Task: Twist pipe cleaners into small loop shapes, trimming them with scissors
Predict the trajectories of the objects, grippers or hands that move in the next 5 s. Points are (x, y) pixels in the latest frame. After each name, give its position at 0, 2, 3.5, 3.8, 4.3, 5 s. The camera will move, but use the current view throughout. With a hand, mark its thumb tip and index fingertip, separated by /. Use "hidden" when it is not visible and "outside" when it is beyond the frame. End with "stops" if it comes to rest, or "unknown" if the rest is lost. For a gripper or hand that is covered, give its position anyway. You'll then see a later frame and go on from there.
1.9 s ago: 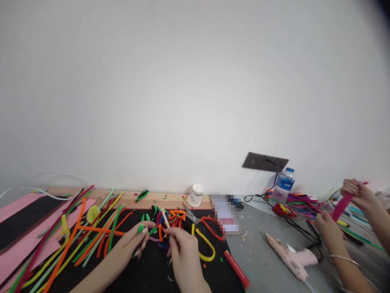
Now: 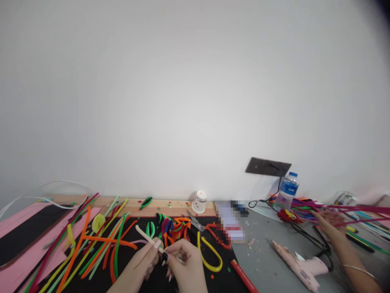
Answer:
green and cream pipe cleaner bunch: (155, 245) (161, 268) (164, 250) (166, 253) stops
left hand: (163, 235)/(161, 253) (162, 265)/(168, 255) (156, 254)/(163, 262) (161, 256)/(164, 268) (162, 256)/(159, 271) (165, 256)/(161, 274)
right hand: (163, 253)/(167, 255) (156, 269)/(154, 274) (179, 236)/(180, 241) (182, 234)/(184, 235) (184, 232)/(184, 239) (186, 234)/(186, 244)

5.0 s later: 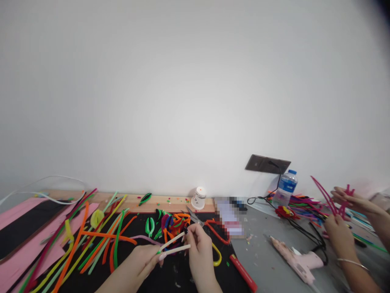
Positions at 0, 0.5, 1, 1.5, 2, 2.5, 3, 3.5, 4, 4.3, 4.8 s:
left hand: (165, 252)/(161, 269) (165, 252)/(159, 269) (164, 250)/(159, 269) (166, 268)/(170, 259) (167, 251)/(166, 266) (168, 247)/(164, 267) (162, 244)/(158, 261) (161, 240)/(157, 256) (164, 243)/(156, 263) (165, 249)/(159, 267) (165, 246)/(158, 264)
right hand: (187, 230)/(186, 240) (187, 227)/(187, 240) (175, 246)/(175, 235) (171, 247)/(172, 246) (170, 247)/(172, 250) (174, 243)/(175, 246) (168, 250)/(169, 245) (171, 248)/(166, 253) (169, 249)/(163, 250) (167, 255)/(164, 261) (171, 251)/(168, 256)

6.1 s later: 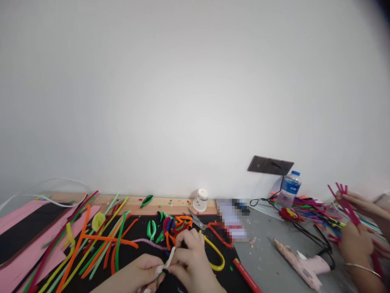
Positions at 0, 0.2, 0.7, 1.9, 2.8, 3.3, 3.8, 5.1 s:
green and cream pipe cleaner bunch: (167, 265) (168, 265) (168, 265) (172, 249) (167, 252) (169, 264) (171, 263) (163, 241)
left hand: (168, 262)/(159, 280) (168, 262)/(159, 282) (166, 263)/(157, 285) (156, 261)/(165, 266) (168, 249)/(161, 265) (171, 259)/(164, 277) (172, 259)/(165, 279) (163, 239)/(170, 235)
right hand: (166, 269)/(171, 267) (168, 268)/(167, 271) (166, 269)/(167, 273) (169, 250)/(176, 259) (176, 258)/(167, 250) (168, 264)/(172, 265) (175, 263)/(176, 269) (183, 242)/(181, 236)

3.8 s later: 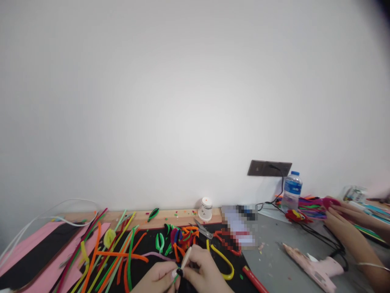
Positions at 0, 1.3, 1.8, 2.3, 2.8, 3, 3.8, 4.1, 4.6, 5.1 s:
green and cream pipe cleaner bunch: (180, 271) (170, 250) (176, 256) (174, 255) (172, 256) (172, 257) (175, 264) (175, 271) (180, 278) (174, 266)
left hand: (180, 266)/(175, 288) (170, 248)/(177, 245) (175, 256)/(177, 253) (174, 255)/(176, 251) (177, 259)/(175, 258) (176, 259)/(175, 257) (164, 263)/(178, 254) (176, 260)/(177, 265) (184, 274)/(180, 285) (176, 257)/(172, 271)
right hand: (184, 272)/(185, 276) (189, 249)/(187, 244) (176, 271)/(177, 264) (180, 263)/(177, 262) (178, 261)/(177, 264) (180, 261)/(178, 263) (183, 255)/(187, 259) (182, 257)/(186, 260) (182, 253)/(186, 255) (186, 250)/(191, 264)

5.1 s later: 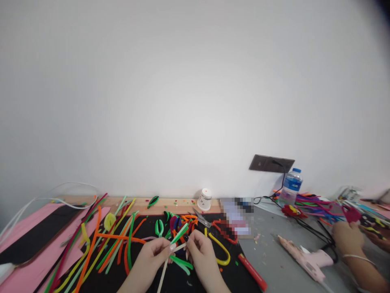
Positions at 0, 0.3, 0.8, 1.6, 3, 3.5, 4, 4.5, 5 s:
green and cream pipe cleaner bunch: (174, 251) (177, 254) (174, 250) (171, 242) (166, 231) (175, 241) (174, 240) (178, 247) (177, 244)
left hand: (176, 244)/(171, 256) (181, 252)/(177, 260) (177, 248)/(172, 257) (173, 241)/(169, 249) (164, 234)/(164, 233) (172, 243)/(171, 250) (171, 243)/(171, 249) (175, 249)/(173, 255) (175, 245)/(175, 250)
right hand: (186, 238)/(191, 251) (191, 234)/(195, 248) (191, 233)/(194, 244) (199, 229)/(199, 238) (179, 256)/(176, 266) (193, 237)/(193, 249) (192, 234)/(194, 246) (191, 233)/(192, 238) (192, 232)/(193, 241)

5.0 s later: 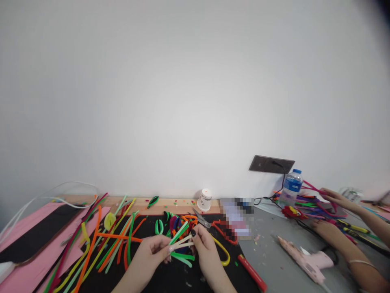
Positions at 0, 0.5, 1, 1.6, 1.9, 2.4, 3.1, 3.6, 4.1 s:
green and cream pipe cleaner bunch: (177, 244) (173, 236) (174, 237) (175, 239) (174, 237) (178, 240) (176, 239) (178, 245) (177, 251)
left hand: (175, 246)/(174, 250) (171, 240)/(172, 234) (170, 240)/(170, 233) (173, 239)/(172, 241) (171, 233)/(171, 241) (176, 241)/(170, 258) (173, 241)/(168, 256) (179, 247)/(176, 259) (184, 255)/(183, 266)
right hand: (192, 232)/(193, 241) (189, 233)/(188, 240) (190, 238)/(191, 248) (191, 234)/(192, 243) (190, 234)/(193, 244) (191, 232)/(193, 243) (194, 229)/(193, 237) (183, 240)/(183, 248) (180, 244)/(184, 250)

